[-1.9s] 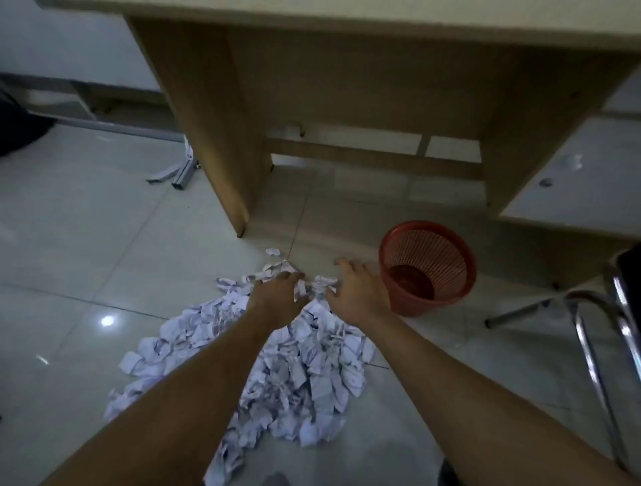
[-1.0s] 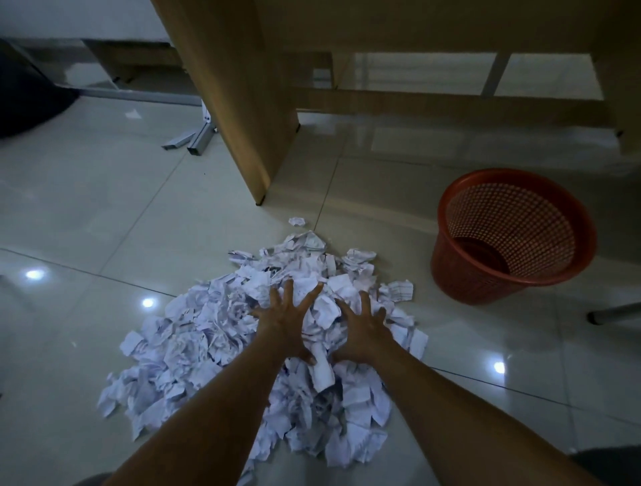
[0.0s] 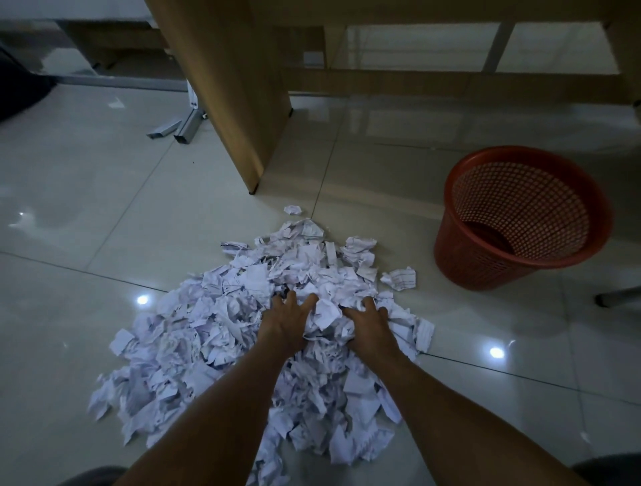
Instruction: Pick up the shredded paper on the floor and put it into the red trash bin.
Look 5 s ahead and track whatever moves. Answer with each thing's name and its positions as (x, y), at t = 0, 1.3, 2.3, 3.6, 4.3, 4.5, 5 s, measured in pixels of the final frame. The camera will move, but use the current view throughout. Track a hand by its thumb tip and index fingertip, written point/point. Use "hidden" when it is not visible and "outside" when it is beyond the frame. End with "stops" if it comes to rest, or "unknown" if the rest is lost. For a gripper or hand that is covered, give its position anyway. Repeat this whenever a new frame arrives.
bunch of shredded white paper: (327, 319) (313, 241) (473, 147) (513, 212) (507, 227) (499, 233) (479, 236)
left hand: (307, 340)/(311, 294) (264, 264)/(262, 218) (425, 179)/(430, 108) (536, 235)/(541, 187) (547, 237)/(539, 169) (527, 252)/(515, 197) (523, 269)/(501, 213)
right hand: (351, 335)/(338, 305) (358, 264)/(355, 249) (569, 171)/(557, 146) (611, 207)/(604, 174) (549, 222)/(547, 185) (532, 248)/(525, 203) (498, 257)/(494, 219)

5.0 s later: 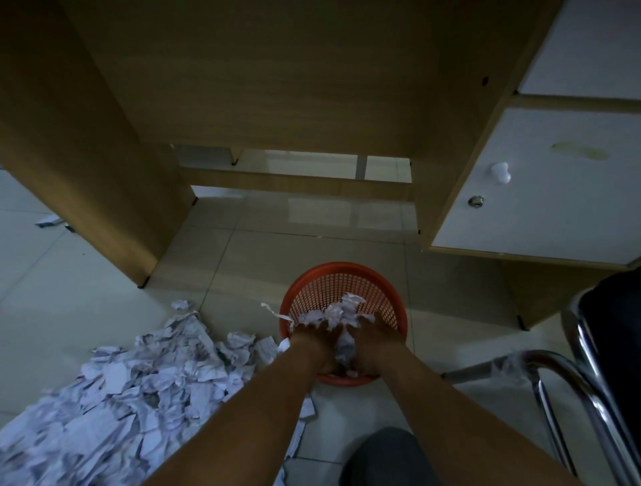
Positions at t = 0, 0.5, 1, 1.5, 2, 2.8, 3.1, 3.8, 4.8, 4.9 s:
bunch of shredded white paper: (340, 329) (339, 337) (353, 324) (353, 324) (353, 324) (353, 324) (353, 324) (353, 324) hidden hidden
bunch of shredded white paper: hidden hidden hidden outside outside (113, 483) (116, 475) (147, 349) (346, 282) (351, 301)
left hand: (353, 372)/(344, 315) (330, 336)/(330, 308) (198, 397)/(191, 357) outside/(87, 433) outside/(98, 435) outside/(110, 474) outside/(111, 479) (109, 385)/(111, 358) (350, 297)/(341, 270) (353, 312)/(350, 294)
right hand: (334, 361)/(339, 320) (342, 336)/(344, 309) (212, 405)/(217, 371) outside/(150, 433) outside/(126, 451) outside/(155, 467) (162, 472)/(153, 446) (217, 370)/(204, 340) (384, 325)/(389, 296) (386, 321)/(395, 290)

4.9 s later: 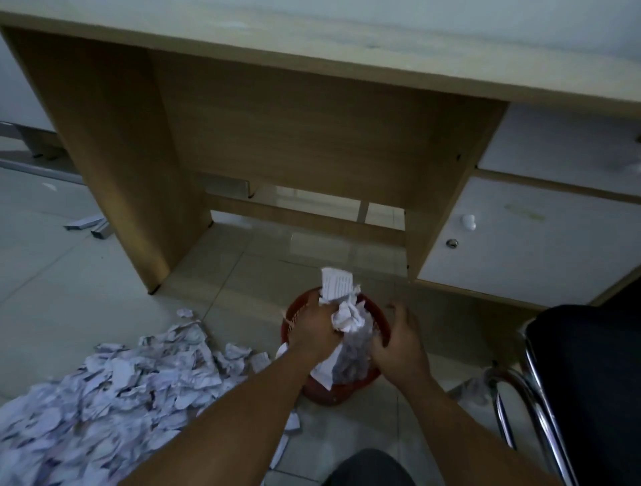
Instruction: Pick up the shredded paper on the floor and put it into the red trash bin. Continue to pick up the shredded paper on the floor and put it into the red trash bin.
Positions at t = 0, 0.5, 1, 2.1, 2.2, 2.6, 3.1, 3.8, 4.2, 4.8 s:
bunch of shredded white paper: (346, 321) (331, 331) (332, 335) (325, 341) (323, 336) (349, 330) stops
bunch of shredded white paper: hidden hidden hidden hidden hidden hidden (112, 439) (112, 439) (112, 439) (103, 456)
left hand: (348, 322)/(347, 308) (339, 342)/(327, 305) (334, 362)/(341, 294) (318, 351)/(325, 315) (312, 348)/(316, 313) (221, 387)/(220, 371) outside/(77, 428) outside/(65, 413) outside/(87, 419) outside/(91, 442)
right hand: (375, 332)/(384, 307) (330, 348)/(339, 321) (329, 353)/(347, 301) (318, 355)/(335, 309) (311, 355)/(326, 310) (223, 387)/(236, 346) outside/(132, 427) (111, 477)/(122, 399) (96, 473)/(112, 406) (113, 475)/(111, 432)

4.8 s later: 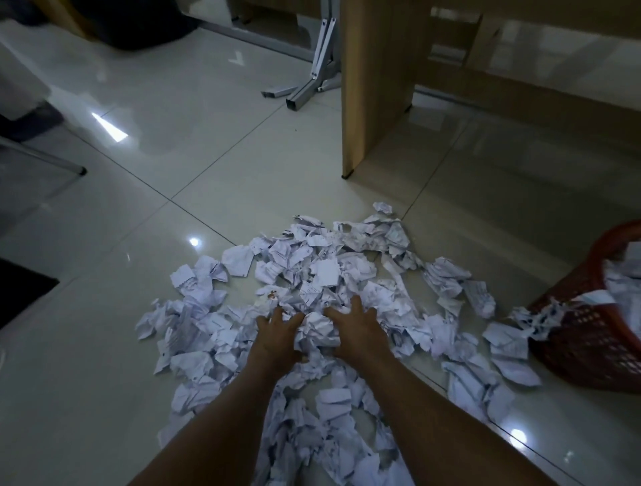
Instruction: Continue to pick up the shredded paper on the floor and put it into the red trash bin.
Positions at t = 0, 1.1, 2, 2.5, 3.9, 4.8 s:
bunch of shredded white paper: (317, 329) (484, 212) outside outside outside (625, 310)
left hand: (307, 356)/(304, 310) (378, 259)/(384, 228) outside outside outside outside
right hand: (327, 351)/(324, 309) (562, 275)/(569, 203) outside outside outside outside

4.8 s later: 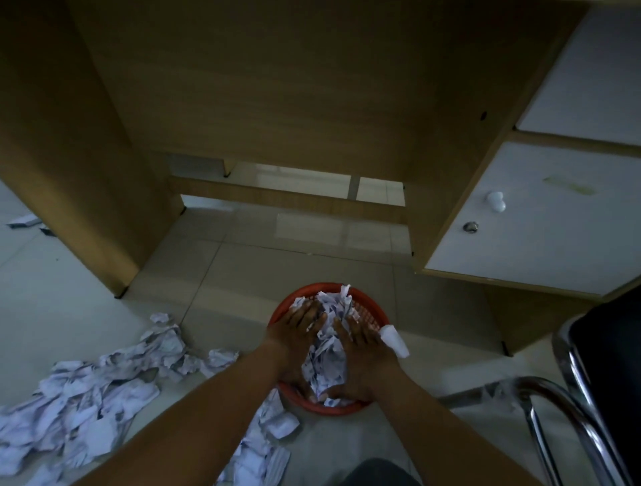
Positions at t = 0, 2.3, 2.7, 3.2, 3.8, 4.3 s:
bunch of shredded white paper: (327, 346) (326, 362) (319, 361) (338, 344) stops
right hand: (322, 393)/(337, 313) (336, 365)/(340, 348) (324, 348)/(331, 338) (266, 359)/(268, 355) outside/(192, 445) outside/(205, 414)

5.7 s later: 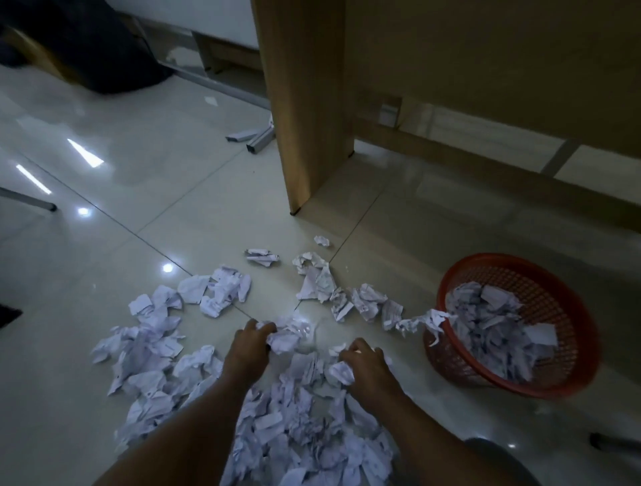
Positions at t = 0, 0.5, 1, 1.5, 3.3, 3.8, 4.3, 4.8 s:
bunch of shredded white paper: (306, 351) (361, 258) (473, 241) (540, 294) hidden (477, 322) (511, 323) (511, 323)
left hand: (264, 348)/(276, 332) (298, 271)/(314, 251) (458, 258)/(475, 237) (540, 314)/(544, 296) unknown
right hand: (349, 379)/(336, 365) (408, 301)/(401, 268) (496, 354)/(510, 308) (612, 342)/(625, 320) unknown

